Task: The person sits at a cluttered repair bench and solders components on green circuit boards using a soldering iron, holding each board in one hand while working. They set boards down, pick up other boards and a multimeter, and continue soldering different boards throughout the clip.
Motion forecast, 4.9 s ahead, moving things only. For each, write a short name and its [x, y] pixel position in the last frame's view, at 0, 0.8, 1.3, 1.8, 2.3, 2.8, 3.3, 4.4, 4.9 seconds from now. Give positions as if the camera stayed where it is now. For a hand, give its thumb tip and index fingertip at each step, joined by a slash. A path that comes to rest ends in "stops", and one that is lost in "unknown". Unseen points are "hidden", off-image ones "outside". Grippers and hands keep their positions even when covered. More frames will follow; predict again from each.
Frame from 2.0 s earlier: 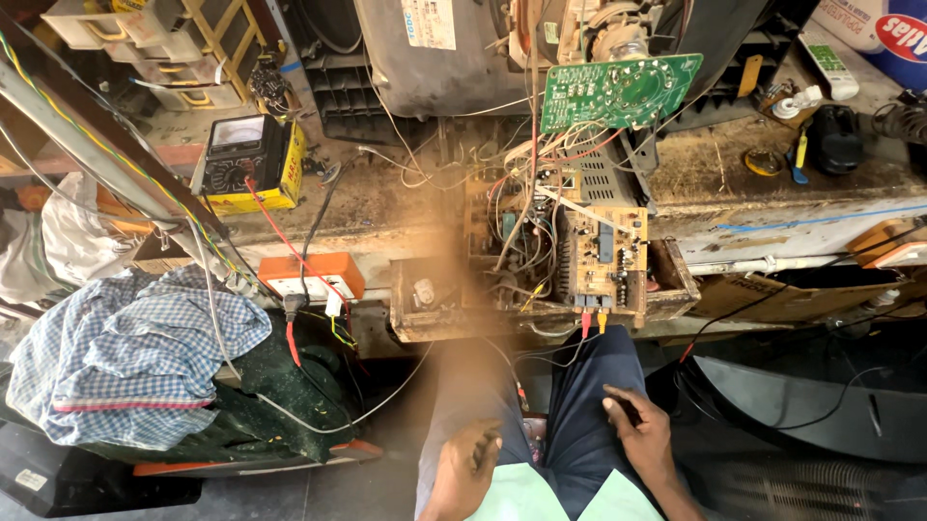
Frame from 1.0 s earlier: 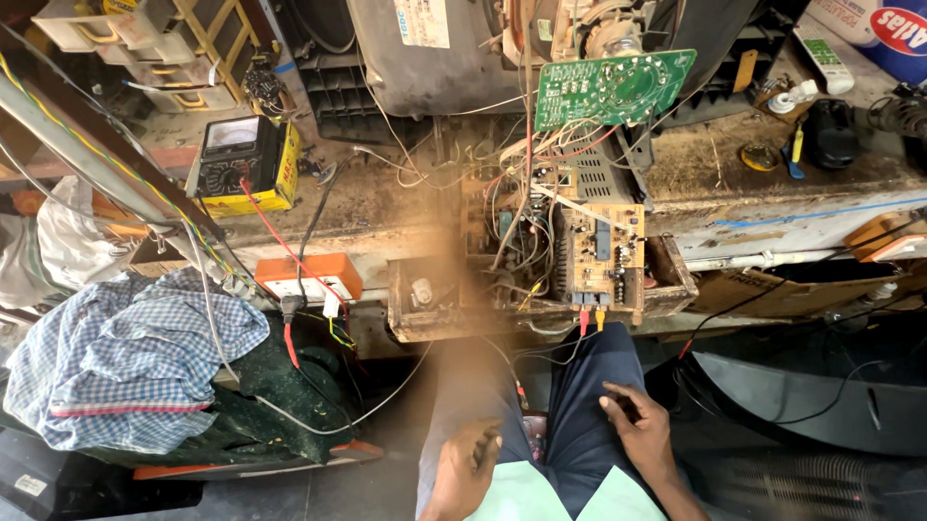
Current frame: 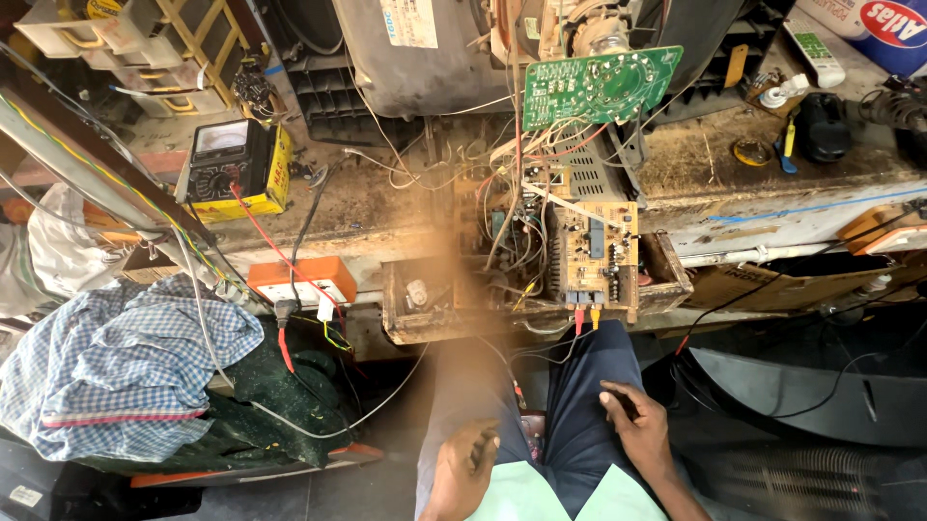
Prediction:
right hand: [602, 397]/[601, 383] [607, 395]/[619, 367] [583, 401]/[594, 360] outside/[627, 479] [697, 388]/[717, 374] [645, 269]/[630, 242] [639, 256]/[637, 234] [653, 265]/[649, 239] [656, 266]/[647, 240]

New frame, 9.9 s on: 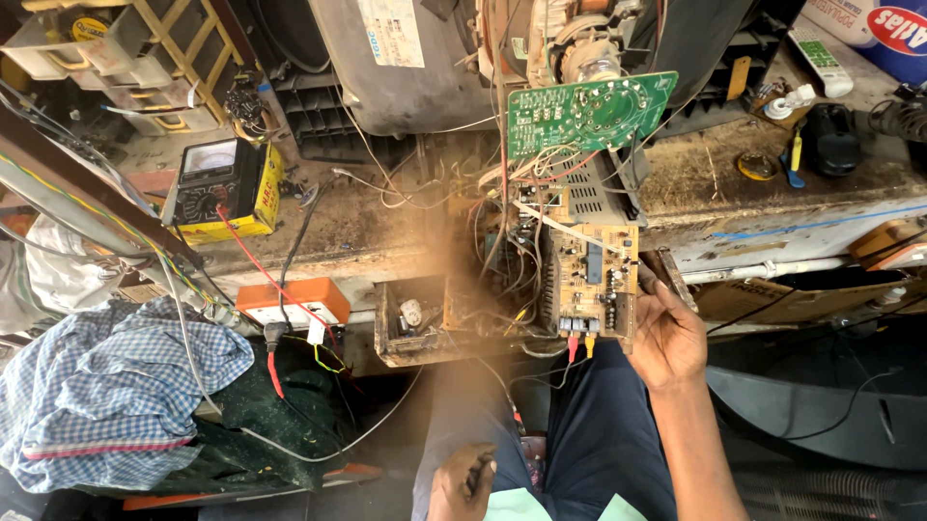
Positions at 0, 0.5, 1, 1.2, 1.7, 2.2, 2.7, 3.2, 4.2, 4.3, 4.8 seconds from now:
left hand: [490, 465]/[490, 448] [491, 465]/[490, 447] [491, 466]/[490, 447] [490, 465]/[491, 448] [490, 465]/[489, 447] [489, 474]/[486, 461] [490, 475]/[491, 458] [490, 474]/[489, 456] [579, 358]/[543, 310] [578, 352]/[545, 308] [566, 348]/[561, 315]
right hand: [665, 285]/[637, 263] [662, 285]/[632, 263] [661, 285]/[630, 261] [664, 284]/[634, 262] [664, 284]/[640, 267] [654, 289]/[642, 267] [621, 277]/[629, 253] [632, 264]/[625, 253] [634, 267]/[618, 252] [634, 270]/[622, 251] [649, 305]/[658, 274]

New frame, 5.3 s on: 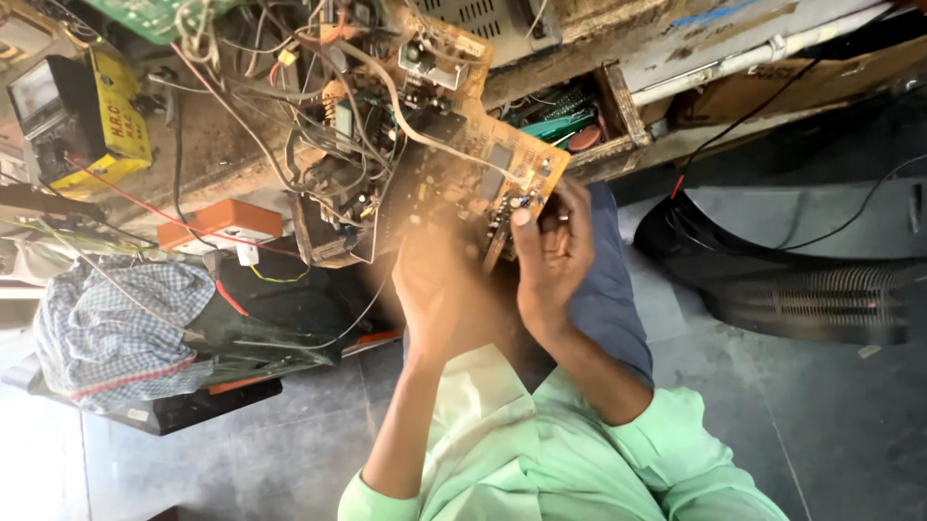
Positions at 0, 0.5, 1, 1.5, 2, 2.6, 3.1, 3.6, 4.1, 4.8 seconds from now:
tan TV main circuit board with wires: [406, 152] [418, 155] [414, 161] [417, 160] [417, 157] [424, 152] [425, 154] [433, 161] [436, 158] [446, 148]
left hand: [460, 236]/[460, 212] [490, 231]/[474, 198] [463, 243]/[449, 223] [462, 243]/[446, 219] [463, 248]/[447, 229] [462, 255]/[445, 242] [473, 246]/[447, 246] [465, 244]/[454, 240] [459, 234]/[445, 229] [468, 239]/[442, 214]
right hand: [521, 214]/[548, 176] [506, 214]/[544, 193] [502, 219]/[548, 195] [502, 221]/[547, 194] [500, 224]/[549, 198] [512, 206]/[545, 188] [525, 204]/[539, 188] [538, 208]/[547, 186] [531, 193]/[557, 188] [545, 190]/[560, 181]

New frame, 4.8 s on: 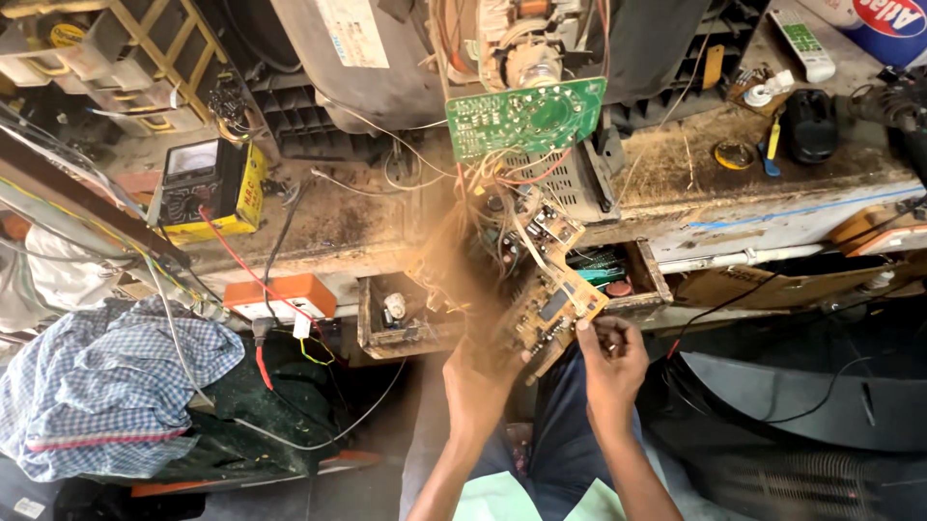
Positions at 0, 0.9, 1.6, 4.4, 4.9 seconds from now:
tan TV main circuit board with wires: [510, 275] [510, 277] [504, 283] [521, 301] [521, 301]
left hand: [522, 353]/[500, 327] [525, 358]/[502, 332] [516, 363]/[496, 342] [498, 456]/[488, 444] [498, 455]/[487, 445]
right hand: [583, 325]/[596, 321] [585, 342]/[586, 323] [577, 347]/[580, 325] [537, 279]/[542, 271] unknown

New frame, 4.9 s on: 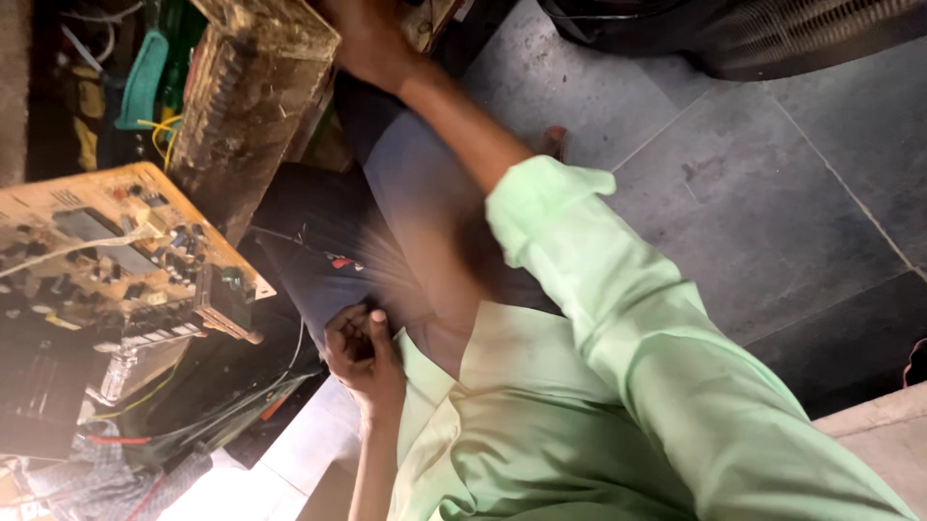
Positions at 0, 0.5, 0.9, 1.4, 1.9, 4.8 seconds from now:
left hand: [378, 313]/[363, 309] [391, 306]/[376, 300] [379, 316]/[363, 307] [385, 322]/[370, 313] [387, 338]/[380, 333] outside

